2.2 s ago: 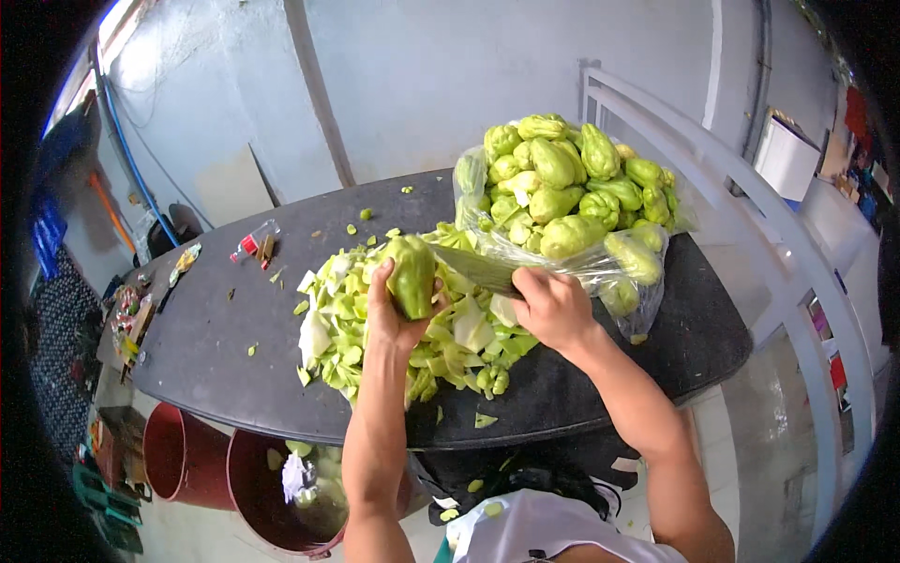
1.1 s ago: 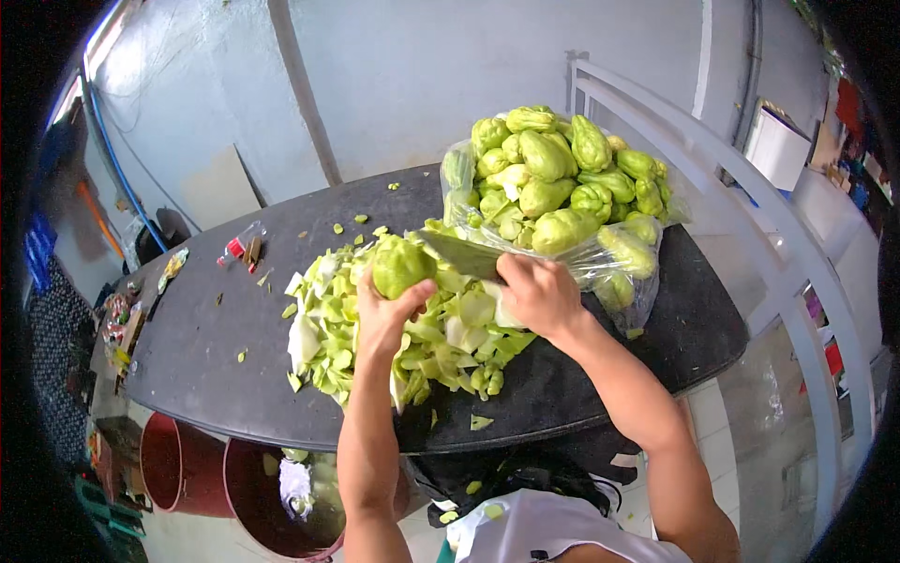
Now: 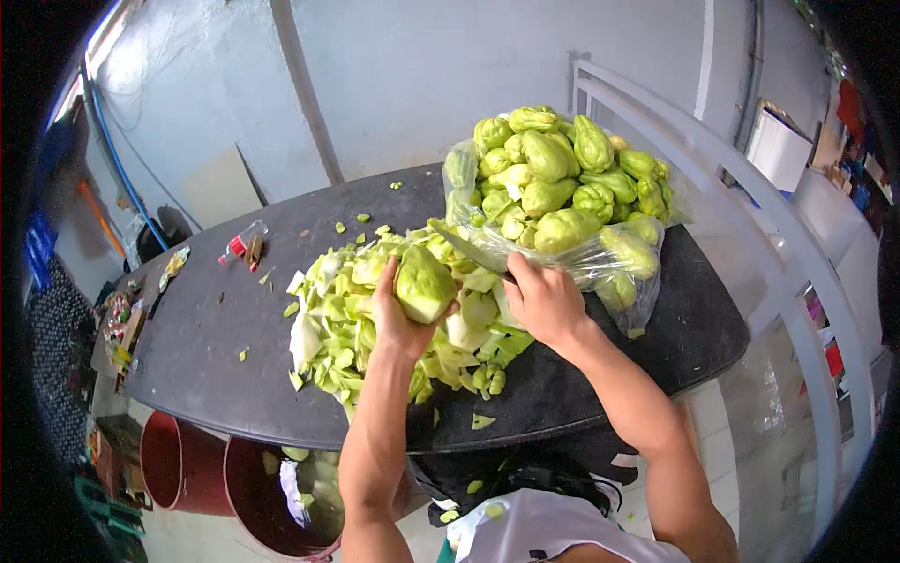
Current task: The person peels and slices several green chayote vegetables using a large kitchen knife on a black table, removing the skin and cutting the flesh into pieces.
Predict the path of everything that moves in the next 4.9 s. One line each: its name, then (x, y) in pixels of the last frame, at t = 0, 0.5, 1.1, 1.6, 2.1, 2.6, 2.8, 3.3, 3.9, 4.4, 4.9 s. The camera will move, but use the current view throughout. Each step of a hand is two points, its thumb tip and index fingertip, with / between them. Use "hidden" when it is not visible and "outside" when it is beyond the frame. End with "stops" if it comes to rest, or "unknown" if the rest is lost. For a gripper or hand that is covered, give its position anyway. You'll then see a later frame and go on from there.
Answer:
green chayote: (423, 283) (428, 275) (422, 270) (435, 289) (411, 288) (420, 285) (426, 289) (403, 267) (411, 283) (416, 289) (402, 266)
large kitchen knife: (475, 252) (440, 313) (439, 315) (467, 258) (465, 279) (464, 266) (462, 272) (452, 296) (453, 274) (445, 277) (428, 306)
left hand: (388, 257)/(428, 251) (391, 265)/(434, 254) (387, 265)/(421, 254) (398, 262)/(433, 250) (383, 261)/(417, 247) (386, 258)/(420, 250) (391, 260)/(424, 251) (372, 262)/(411, 248) (373, 263)/(403, 250) (382, 265)/(415, 245) (368, 272)/(402, 259)
right hand: (511, 280)/(514, 265) (477, 319)/(477, 312) (479, 307)/(487, 311) (499, 275)/(500, 274) (499, 290)/(502, 292) (503, 289)/(505, 279) (501, 291)/(497, 281) (480, 303)/(481, 296) (490, 286)/(493, 282) (490, 286)/(489, 278) (467, 314)/(470, 309)

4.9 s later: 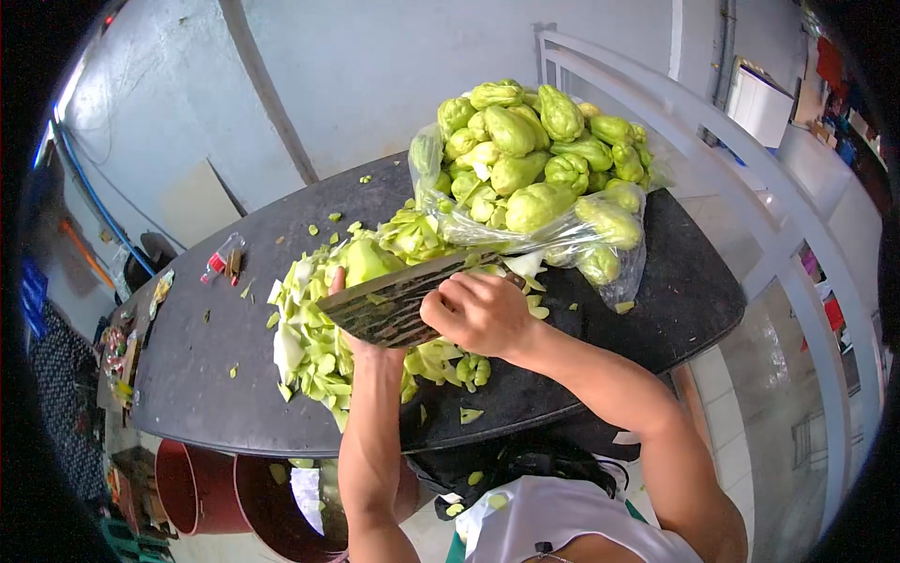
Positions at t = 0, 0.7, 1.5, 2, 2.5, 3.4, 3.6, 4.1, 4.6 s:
green chayote: (370, 265) (383, 282) (393, 280) (390, 286) (374, 287) (373, 266) (373, 279) (374, 278) (374, 268)
large kitchen knife: (398, 304) (419, 255) (436, 241) (428, 253) (420, 269) (408, 306) (427, 258) (429, 253) (415, 297)
right hand: (439, 307)/(441, 302) (460, 272)/(461, 270) (465, 266)/(470, 263) (464, 270)/(473, 278) (456, 277)/(459, 273) (449, 297)/(450, 295) (472, 276)/(472, 266) (476, 276)/(473, 266) (457, 286)/(457, 281)

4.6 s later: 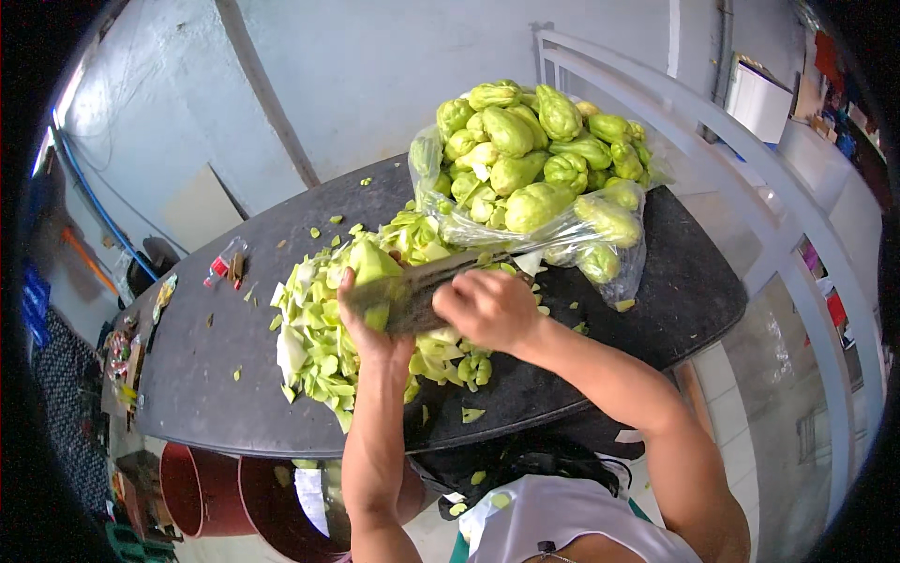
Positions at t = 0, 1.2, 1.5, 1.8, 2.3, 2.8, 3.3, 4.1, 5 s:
large kitchen knife: (415, 298) (422, 276) (413, 296) (428, 248) (431, 250) (411, 295) (404, 316) (414, 296) (422, 258)
right hand: (457, 287)/(457, 281) (464, 289)/(464, 279) (450, 304)/(451, 298) (467, 269)/(466, 263) (475, 270)/(476, 258) (451, 291)/(456, 287) (441, 318)/(443, 317) (447, 303)/(448, 296) (479, 279)/(476, 272)

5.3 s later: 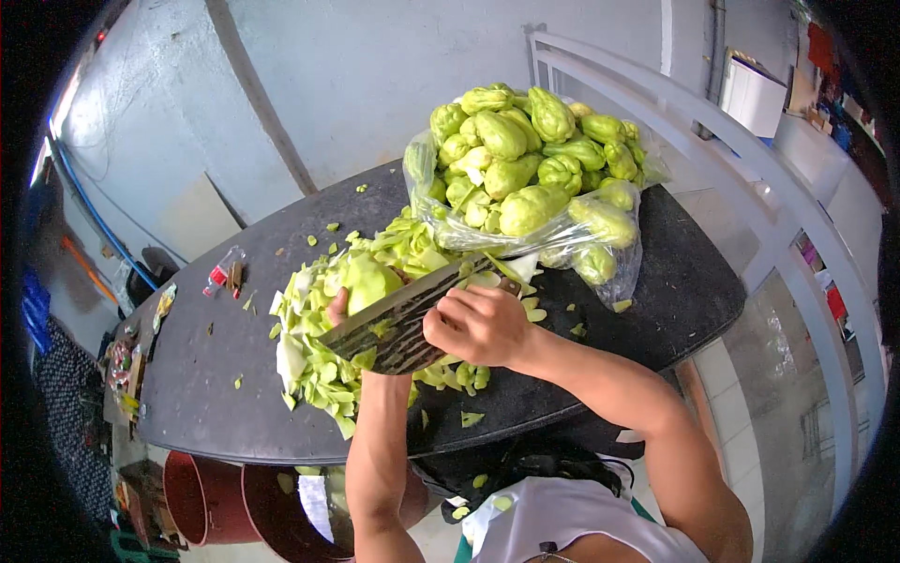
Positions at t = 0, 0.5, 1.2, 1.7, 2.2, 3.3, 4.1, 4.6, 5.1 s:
green chayote: (370, 281) (368, 275) (375, 277) (385, 288) (377, 277) (370, 269) (387, 290) (371, 284) (372, 274)
large kitchen knife: (402, 320) (409, 305) (407, 312) (416, 289) (406, 312) (411, 303) (447, 249) (405, 318) (411, 306)
left hand: (335, 293)/(370, 265) (337, 296)/(369, 265) (347, 283)/(381, 259) (349, 282)/(381, 260) (345, 283)/(378, 262) (339, 283)/(378, 262) (354, 270)/(392, 257) (335, 283)/(372, 269) (340, 280)/(377, 258)
right hand: (438, 321)/(440, 317) (445, 305)/(452, 301) (445, 309)/(445, 304) (462, 286)/(461, 280) (442, 308)/(448, 309) (446, 308)/(449, 302) (491, 269)/(481, 252) (442, 318)/(441, 315) (451, 310)/(453, 304)

